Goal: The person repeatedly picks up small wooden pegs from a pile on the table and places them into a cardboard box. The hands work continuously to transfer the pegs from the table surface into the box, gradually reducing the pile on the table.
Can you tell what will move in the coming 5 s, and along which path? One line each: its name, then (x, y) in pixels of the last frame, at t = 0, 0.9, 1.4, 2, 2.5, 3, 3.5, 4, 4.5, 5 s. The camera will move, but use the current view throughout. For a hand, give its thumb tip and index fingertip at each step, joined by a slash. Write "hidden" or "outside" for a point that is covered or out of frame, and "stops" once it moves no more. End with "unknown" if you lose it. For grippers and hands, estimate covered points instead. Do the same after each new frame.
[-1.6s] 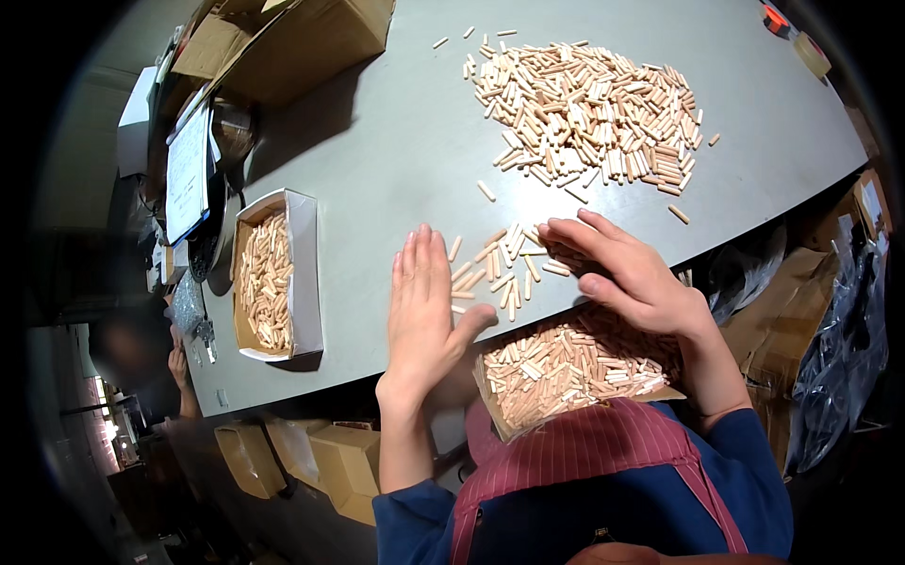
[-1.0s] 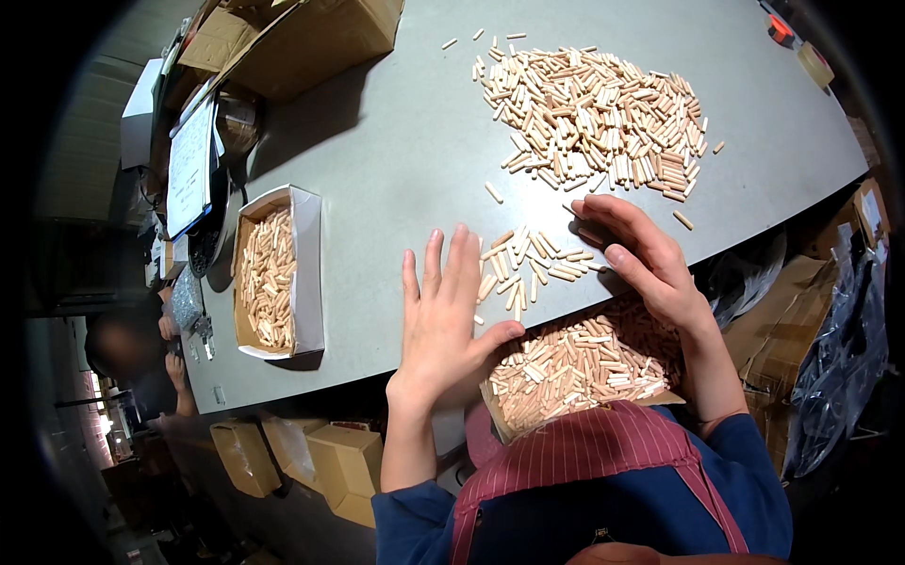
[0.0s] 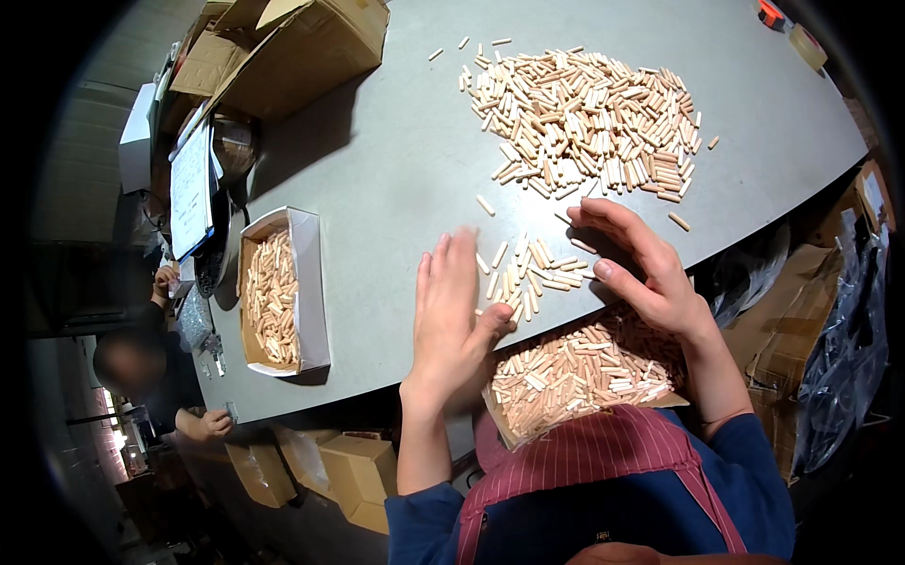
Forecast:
small bunch of wooden pegs: (532, 277) (525, 279) (525, 279) (525, 279) (527, 280) (539, 277) (552, 277) (555, 291) stops
left hand: (513, 301)/(463, 233) (458, 276)/(434, 232) (448, 275)/(430, 231) (450, 282)/(466, 231) (461, 301)/(481, 253) (500, 377)/(529, 339) (506, 280)/(527, 234) (520, 294)/(517, 237) (524, 306)/(526, 240) (538, 314)/(528, 303)

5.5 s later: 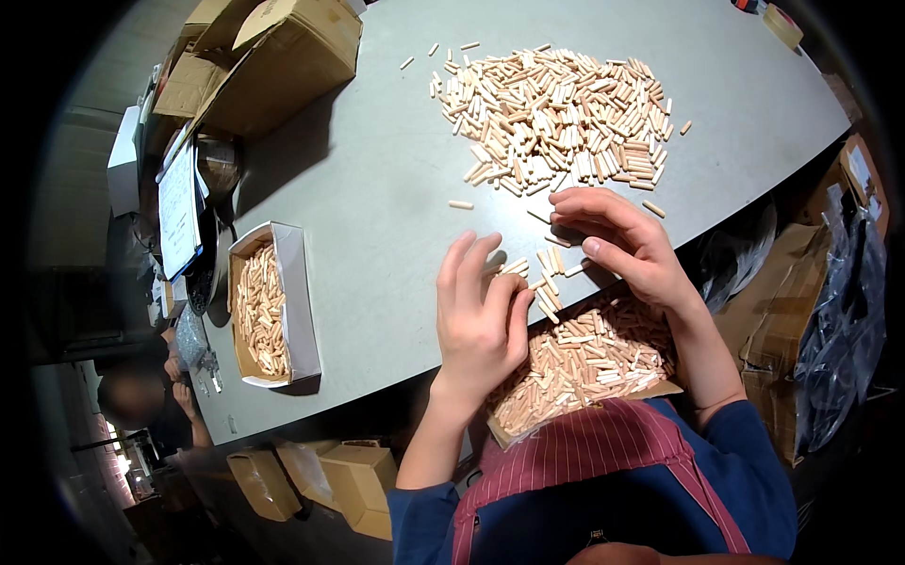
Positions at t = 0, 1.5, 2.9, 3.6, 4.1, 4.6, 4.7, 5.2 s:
small bunch of wooden pegs: (542, 277) (559, 284) hidden hidden hidden hidden hidden hidden
bunch of wooden pegs: hidden hidden (490, 230) (497, 234) (509, 240) (505, 243) (507, 243) (514, 254)
left hand: (520, 292)/(514, 289) (531, 319)/(548, 260) (509, 282)/(502, 222) (519, 291)/(484, 214) (522, 298)/(505, 224) (504, 281)/(444, 218) (501, 283)/(442, 217) (515, 308)/(494, 233)
right hand: (589, 245)/(563, 199) (579, 253)/(545, 210) (578, 263)/(554, 230) (584, 249)/(565, 193) (558, 273)/(534, 234) (587, 241)/(569, 197) (597, 231)/(576, 188) (588, 255)/(556, 217)

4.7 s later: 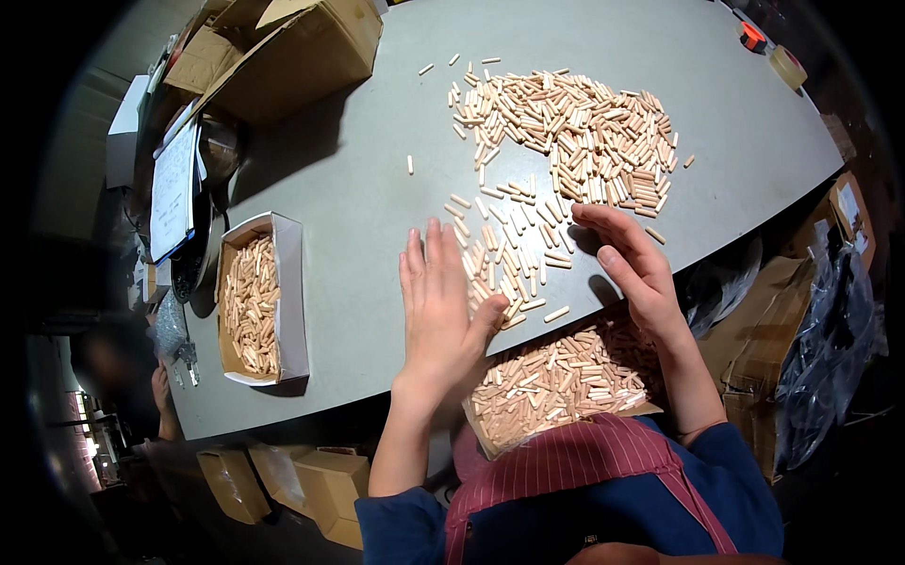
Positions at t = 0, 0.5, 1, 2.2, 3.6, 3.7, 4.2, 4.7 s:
bunch of wooden pegs: (509, 258) (517, 269) (508, 281) (507, 275) (523, 275) stops
left hand: (500, 297)/(447, 228) (515, 323)/(499, 248) (414, 286)/(424, 260) (471, 316)/(462, 258) (466, 325)/(465, 290) (475, 335)/(472, 303) (544, 355)/(536, 346) (529, 362)/(524, 353)
right hand: (600, 253)/(583, 210) (588, 276)/(562, 236) (596, 274)/(567, 237) (592, 300)/(558, 279) (590, 283)/(558, 249) (589, 284)/(559, 248) (584, 288)/(556, 264) (582, 287)/(553, 260)

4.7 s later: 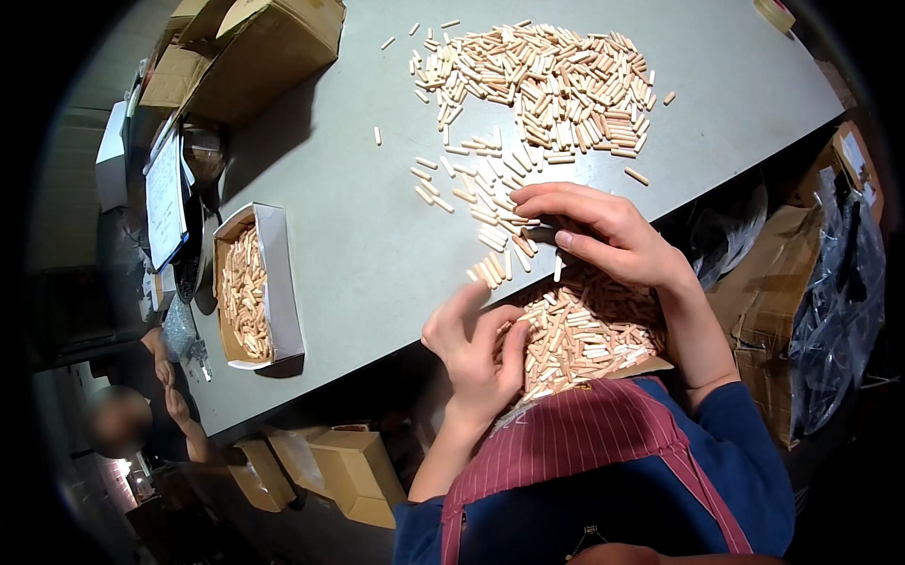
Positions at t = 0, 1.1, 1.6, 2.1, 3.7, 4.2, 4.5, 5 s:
bunch of wooden pegs: (499, 229) (502, 229) (500, 230) (501, 223) (501, 223) (510, 256) hidden hidden
single wooden peg: hidden (457, 286) (471, 270) (512, 275) hidden hidden hidden (504, 242)
left hand: (516, 321)/(510, 312) (453, 284)/(470, 290) (465, 278)/(469, 270) (504, 280)/(494, 273) (439, 265)/(459, 267) (451, 238)/(470, 245) (465, 287)/(490, 283) (496, 250)/(486, 240)
right hand: (560, 237)/(525, 211) (553, 251)/(538, 234) (533, 253)/(535, 242) (528, 276)/(525, 266) (587, 195)/(553, 169) (545, 225)/(515, 191) (571, 239)/(529, 219) (518, 233)/(511, 232)

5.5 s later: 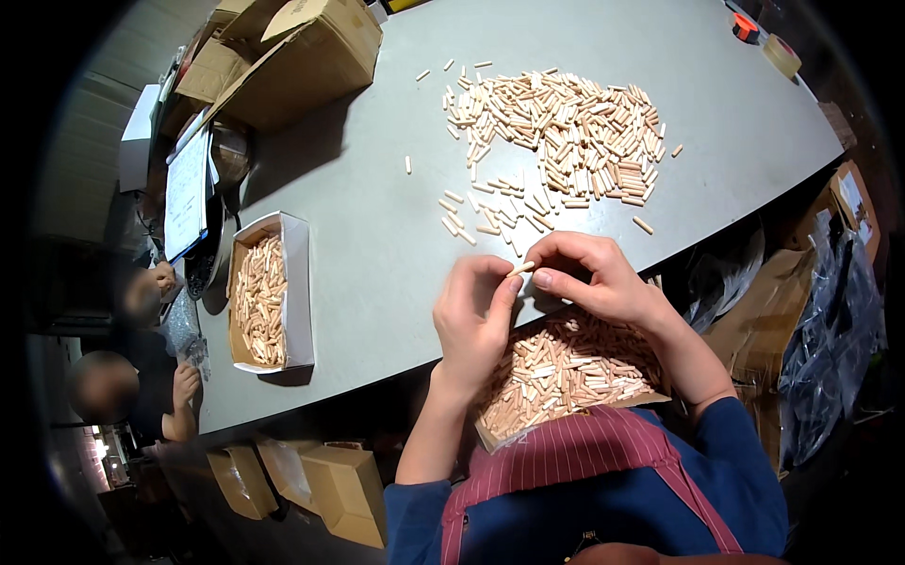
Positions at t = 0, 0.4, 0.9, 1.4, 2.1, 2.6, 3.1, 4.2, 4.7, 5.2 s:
single wooden peg: (522, 268) (532, 267) (538, 273) (543, 275) (543, 272) (508, 268) (271, 316) hidden hidden hidden
left hand: (511, 275)/(502, 267) (519, 276)/(509, 265) (522, 283)/(526, 276) (534, 290)/(533, 283) (540, 276)/(534, 278) (491, 274)/(489, 277) (273, 308)/(275, 322) (464, 169)/(456, 167) (462, 179)/(454, 175) (462, 181)/(456, 179)
right hand: (539, 277)/(532, 268) (543, 269)/(538, 258) (552, 273)/(542, 261) (551, 270)/(542, 270) (555, 266)/(543, 265) (553, 258)/(538, 248) (561, 244)/(545, 238) (567, 242)/(553, 215) stops

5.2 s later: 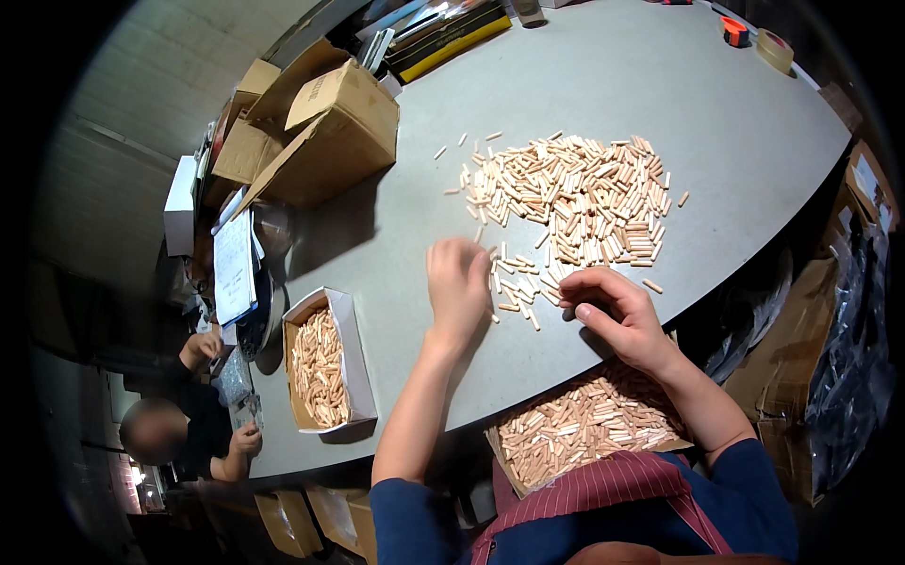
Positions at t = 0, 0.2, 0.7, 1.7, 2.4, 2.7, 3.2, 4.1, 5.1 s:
single wooden peg: hidden (540, 280) (575, 302) (574, 303) (565, 309) hidden hidden hidden hidden
pile of wooden pegs: (577, 195) (577, 195) (577, 195) (577, 195) (577, 206) (576, 221) (559, 255) (562, 237) (566, 242)
left hand: (486, 257)/(480, 256) (534, 283)/(529, 281) (556, 307)/(556, 306) (446, 150)/(433, 138) (493, 201)/(503, 187) (507, 267)/(502, 237) (445, 318)/(445, 286) (535, 362)/(490, 308) (475, 305)/(501, 275)
right hand: (579, 310)/(563, 287) (575, 305)/(565, 284) (581, 303)/(571, 297) (574, 308)/(568, 305) (568, 315)/(563, 310) (572, 315)/(566, 303) (570, 323)/(558, 312) (552, 385)/(536, 312) (581, 331)/(554, 302)

